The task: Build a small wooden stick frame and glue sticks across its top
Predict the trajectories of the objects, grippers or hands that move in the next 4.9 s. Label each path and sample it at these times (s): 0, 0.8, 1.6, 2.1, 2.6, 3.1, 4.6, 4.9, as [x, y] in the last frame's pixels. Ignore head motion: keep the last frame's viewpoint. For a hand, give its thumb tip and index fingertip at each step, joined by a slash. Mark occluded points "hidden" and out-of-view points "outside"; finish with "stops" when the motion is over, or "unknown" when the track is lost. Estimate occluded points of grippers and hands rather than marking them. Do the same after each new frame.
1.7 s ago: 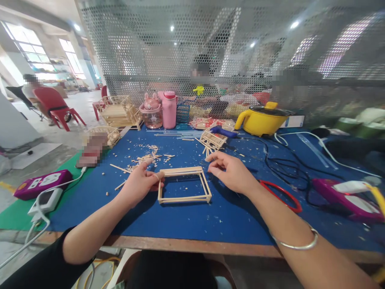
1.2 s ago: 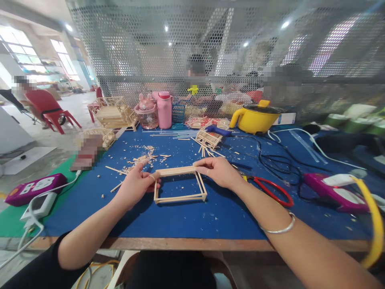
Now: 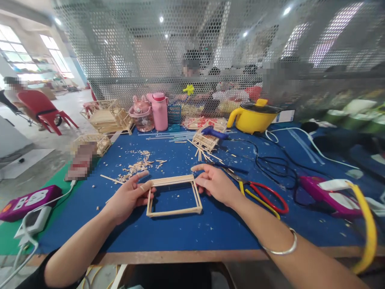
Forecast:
short wooden stick: [172, 183] [172, 185] [173, 186] [171, 192] [171, 190] stops
left hand: [154, 182]/[150, 173] [157, 181]/[154, 174] [147, 176]/[154, 180] [150, 190]/[149, 188] [155, 189]/[150, 189] [155, 187]/[152, 189] [153, 189]/[158, 186] [154, 188]/[155, 190]
right hand: [196, 181]/[192, 172] [193, 184]/[192, 179] [193, 182]/[189, 175] [190, 183]/[188, 172] [188, 182]/[188, 175] [187, 175]/[188, 177] [187, 179]/[183, 182] [186, 179]/[185, 183]

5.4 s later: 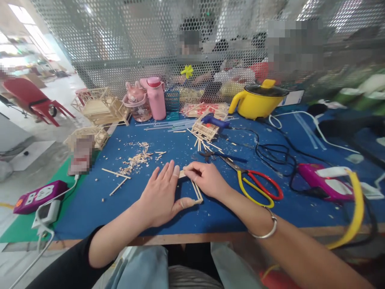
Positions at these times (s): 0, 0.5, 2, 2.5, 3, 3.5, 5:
rectangular wooden stick frame: [188, 189] [190, 189] [181, 191] [173, 193] stops
blue hot glue gun: [215, 122] [215, 122] hidden [222, 169] [218, 170] [219, 170] [171, 179]
short wooden stick: hidden hidden hidden [139, 182] [149, 217] [152, 218] [155, 219]
left hand: [194, 203]/[181, 169] [191, 195]/[179, 169] [167, 178]/[175, 179] [139, 190]/[136, 174] [155, 221]/[153, 206] [153, 220]/[157, 214] [150, 218]/[157, 216]

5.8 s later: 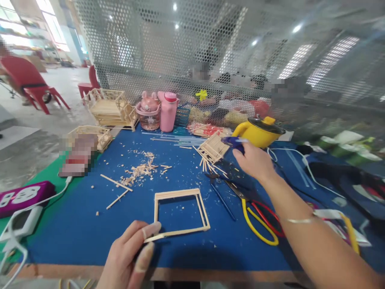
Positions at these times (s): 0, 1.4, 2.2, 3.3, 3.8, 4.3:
blue hot glue gun: [235, 143] [223, 147] stops
short wooden stick: [153, 238] [177, 198] [178, 197] [193, 195] [173, 196] [162, 199]
left hand: [153, 243]/[162, 227] [147, 201]/[140, 178] [155, 200]/[145, 175] [183, 197]/[184, 197] [149, 199]/[140, 184] [156, 205]/[142, 187]
right hand: [234, 149]/[236, 143] [198, 194]/[197, 200] [201, 192]/[199, 190] [202, 203]/[207, 206] [186, 201]/[187, 206] [170, 197]/[175, 204]

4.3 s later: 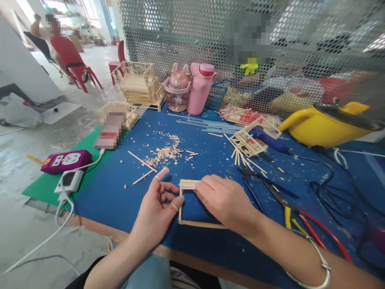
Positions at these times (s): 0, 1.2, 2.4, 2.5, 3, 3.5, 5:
rectangular wooden stick frame: [202, 205] [209, 205] [214, 200] [213, 200] [215, 199] [214, 198] [205, 194]
short wooden stick: [189, 188] [207, 188] hidden hidden hidden hidden hidden
left hand: [183, 194]/[168, 171] [181, 186]/[170, 165] [220, 186]/[229, 192] [220, 187]/[226, 193] [214, 187]/[216, 190] [217, 184]/[219, 185] [203, 174]/[196, 174]
right hand: [198, 188]/[202, 196] [243, 174]/[239, 174] [239, 179]/[240, 186] [232, 184]/[236, 186] [229, 177]/[226, 180] [228, 183]/[225, 183] [234, 180]/[220, 182]

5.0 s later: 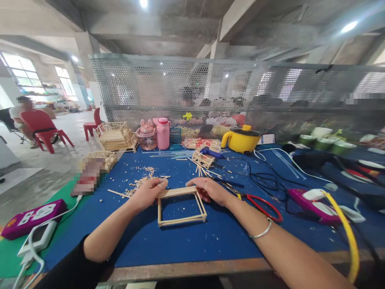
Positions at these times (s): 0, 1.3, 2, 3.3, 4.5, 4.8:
bundle of red-wrapped wooden sticks: [198, 143] [198, 143] [186, 142] [204, 143] [200, 110] [158, 167]
left hand: [169, 183]/[167, 188] [163, 176]/[161, 179] [158, 174]/[159, 176] [159, 177]/[162, 179] [146, 167]/[142, 164] [134, 164]/[131, 160]
right hand: [190, 180]/[186, 188] [223, 155]/[217, 156] [184, 142]/[184, 139] [183, 144]/[183, 142] [196, 103]/[196, 103] [175, 148]/[179, 152]

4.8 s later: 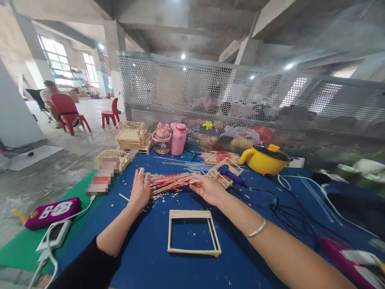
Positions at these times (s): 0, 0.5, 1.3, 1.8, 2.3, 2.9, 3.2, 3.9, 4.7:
long wooden stick: hidden hidden [184, 189] [283, 237] [203, 224] [202, 221] [198, 222] [196, 220] [195, 217]
left hand: [148, 173]/[145, 166] [163, 187]/[162, 186] [158, 178]/[162, 176] [186, 191]/[185, 178] [183, 221]/[176, 232] [163, 205]/[164, 202] [168, 212]/[164, 198] [176, 214]/[165, 199] [168, 207]/[164, 198]
right hand: [194, 166]/[197, 171] [202, 192]/[199, 185] [214, 193]/[210, 195] [235, 205]/[226, 204] [207, 228]/[203, 229] [220, 221]/[215, 223] [216, 224]/[213, 224] [212, 222]/[214, 225] [212, 218]/[210, 220]

